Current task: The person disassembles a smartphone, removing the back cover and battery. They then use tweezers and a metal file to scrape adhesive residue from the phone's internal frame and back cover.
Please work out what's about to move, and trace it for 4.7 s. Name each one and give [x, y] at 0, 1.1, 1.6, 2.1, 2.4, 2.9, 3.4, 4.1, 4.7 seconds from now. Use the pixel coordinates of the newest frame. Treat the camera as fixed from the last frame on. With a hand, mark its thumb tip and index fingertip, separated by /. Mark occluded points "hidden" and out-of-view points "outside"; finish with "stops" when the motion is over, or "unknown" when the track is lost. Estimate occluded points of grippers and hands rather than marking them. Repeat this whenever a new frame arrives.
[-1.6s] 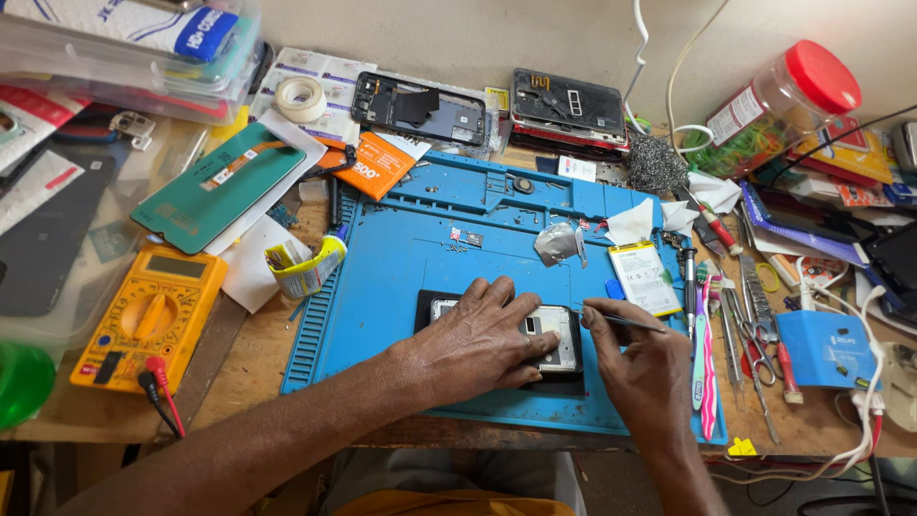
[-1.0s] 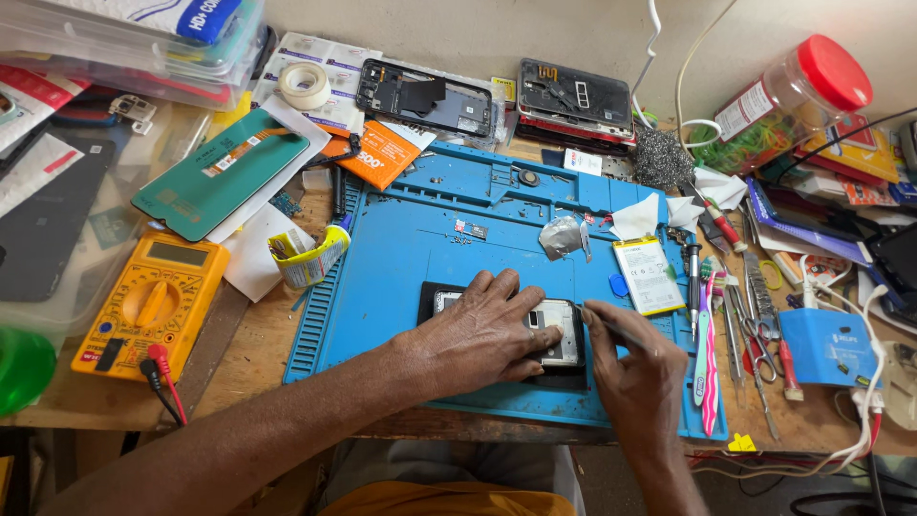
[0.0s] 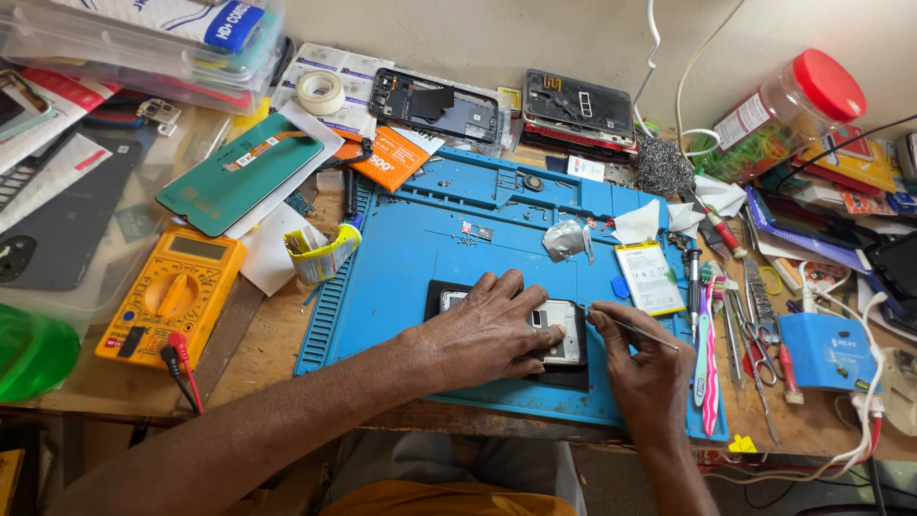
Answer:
metal tweezers: [633, 330] [632, 333] [626, 369] [621, 355] [617, 350] [617, 348] [682, 343] [651, 389] [645, 335]
left hand: [538, 373]/[555, 338] [537, 364]/[548, 329] [535, 362]/[529, 342] [535, 360]/[526, 340] [537, 363]/[532, 337] [535, 364]/[528, 344] [539, 366]/[541, 340] [530, 362]/[535, 336] [526, 362]/[544, 331]
right hand: [592, 316]/[594, 300] [599, 330]/[604, 318] [597, 347]/[605, 329] [592, 333]/[600, 315] [593, 326]/[599, 310] [592, 321]/[599, 307] [643, 325]/[645, 308] [617, 371]/[617, 355] [619, 348]/[623, 322]

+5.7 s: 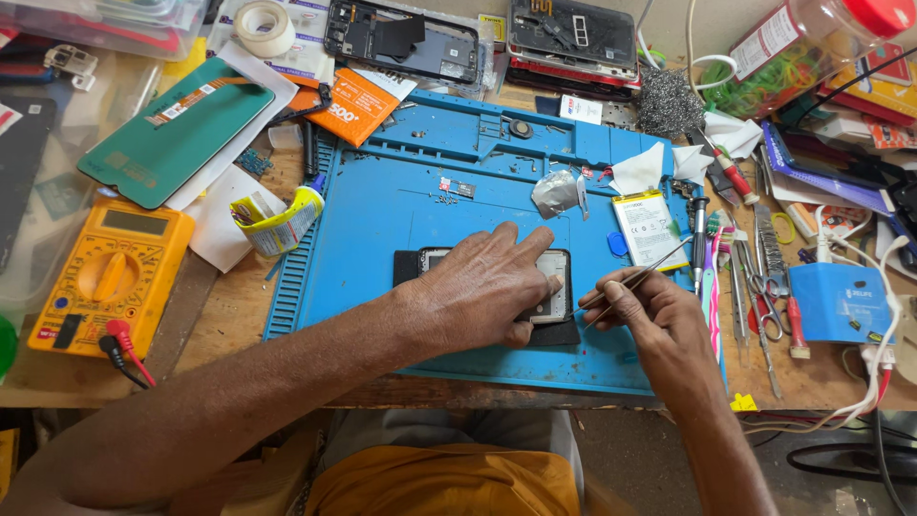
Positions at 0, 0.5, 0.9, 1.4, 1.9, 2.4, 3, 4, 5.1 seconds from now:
metal tweezers: [636, 281] [621, 273] [621, 272] [595, 309] [673, 300] [651, 316] [636, 320] [617, 290] [627, 294]
left hand: [511, 332]/[529, 295] [509, 331]/[537, 296] [507, 328]/[536, 297] [505, 332]/[527, 302] [507, 344]/[533, 308] [512, 333]/[515, 304] [511, 335]/[517, 308] [510, 336]/[530, 307] [77, 408]/[91, 370]
right hand: [612, 286]/[598, 289] [606, 279]/[592, 288] [598, 292]/[589, 290] [578, 323]/[576, 307] [654, 283]/[646, 270] [615, 317]/[611, 305] [604, 324]/[601, 313] [598, 292]/[594, 280] [637, 295]/[626, 282]

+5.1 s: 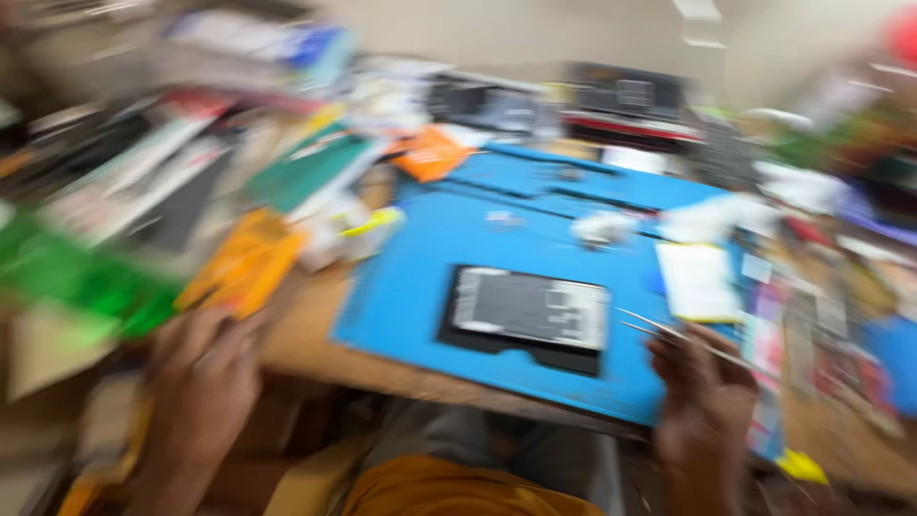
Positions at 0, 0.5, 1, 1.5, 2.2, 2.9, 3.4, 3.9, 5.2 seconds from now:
metal tweezers: [681, 338] [723, 368] [723, 358] [686, 343] [808, 492] [733, 484] [685, 479] [640, 454] [608, 466]
flat brown metal file: [323, 283] [323, 283] [306, 309] [289, 337] [558, 395] [443, 343] [627, 418] [621, 407] [623, 402]
left hand: [247, 339]/[261, 316] [303, 347]/[307, 321] [317, 349]/[326, 307] [259, 438]/[248, 383] [473, 476]/[489, 406] [389, 453]/[387, 384] [542, 487]/[564, 419] [549, 468]/[572, 404] [543, 468]/[567, 406]
right hand: [690, 340]/[681, 327] [745, 373]/[721, 359] [745, 360]/[722, 346] [704, 344]/[683, 344] [813, 490]/[811, 466] [634, 370]/[646, 345] [692, 514]/[704, 495] [639, 480]/[647, 462] [612, 501]/[610, 481]

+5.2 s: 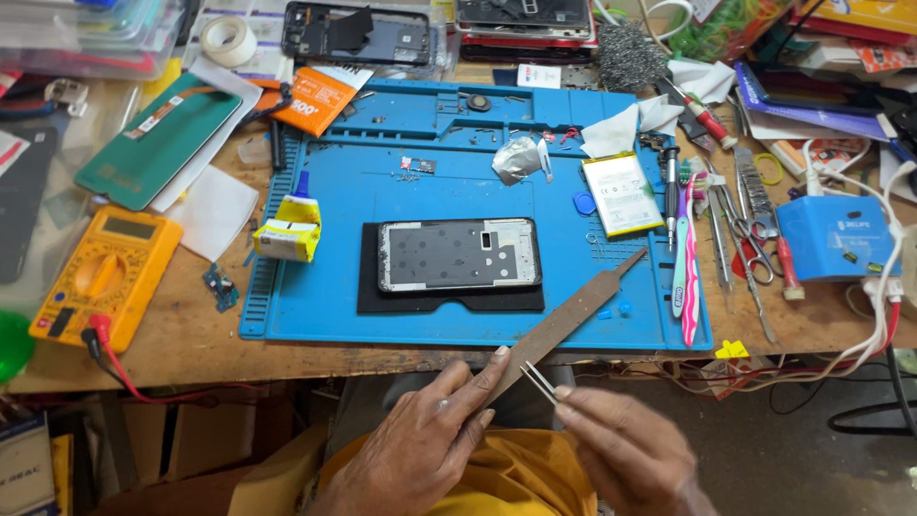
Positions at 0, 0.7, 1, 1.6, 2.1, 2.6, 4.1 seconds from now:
metal tweezers: [553, 393] [599, 349] [553, 391] [578, 374] [556, 387] [601, 342] [566, 372]
right hand: [562, 424]/[557, 408] [618, 378]/[614, 354] [585, 416]/[577, 394] [601, 402]/[591, 387] [583, 417]/[572, 404] [621, 369]/[614, 345] [596, 397]/[591, 375]

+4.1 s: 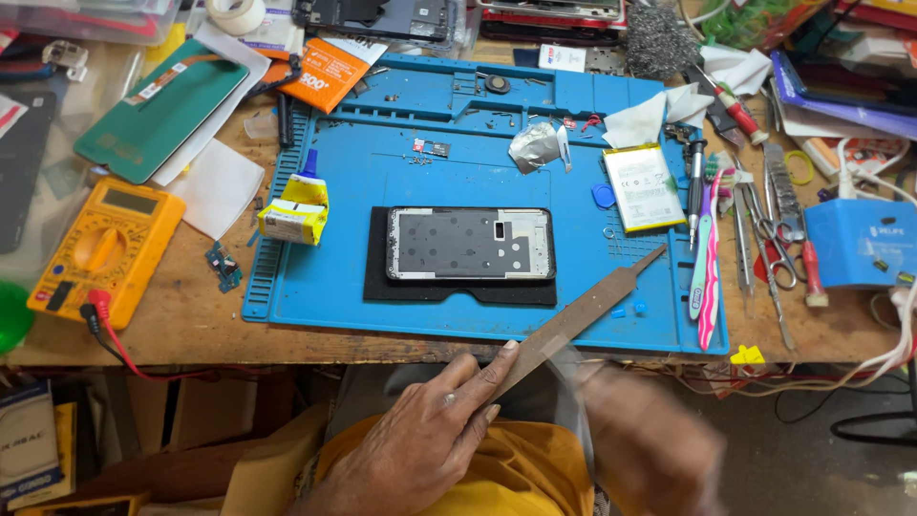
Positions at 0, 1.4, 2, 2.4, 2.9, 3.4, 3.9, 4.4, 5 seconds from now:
metal tweezers: [573, 373] [575, 367] [598, 369] [600, 352] [618, 387] [614, 388] [599, 349] [585, 358] [573, 364]
right hand: [603, 399]/[599, 378] [597, 407]/[598, 394] [613, 395]/[613, 386] [610, 382]/[609, 351] [614, 400]/[619, 373] [601, 399]/[605, 373] [620, 379]/[618, 362] [609, 392]/[605, 382] [614, 387]/[606, 373]

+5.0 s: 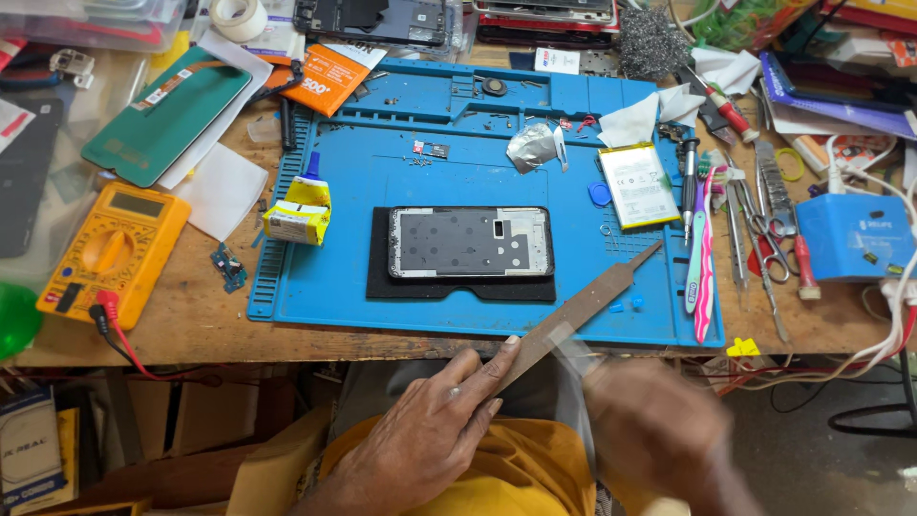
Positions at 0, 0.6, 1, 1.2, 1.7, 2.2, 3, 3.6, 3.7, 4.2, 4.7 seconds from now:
metal tweezers: [577, 357] [612, 333] [573, 370] [620, 329] [574, 370] [611, 333] [637, 353] [606, 351] [606, 351] [603, 354] [598, 345]
right hand: [619, 380]/[610, 365] [630, 362]/[625, 342] [604, 401]/[600, 376] [641, 354]/[635, 333] [604, 411]/[593, 388] [640, 372]/[631, 354] [667, 357]/[644, 342] [632, 391]/[627, 355] [634, 394]/[627, 357] [634, 392]/[619, 355] [625, 392]/[606, 354]

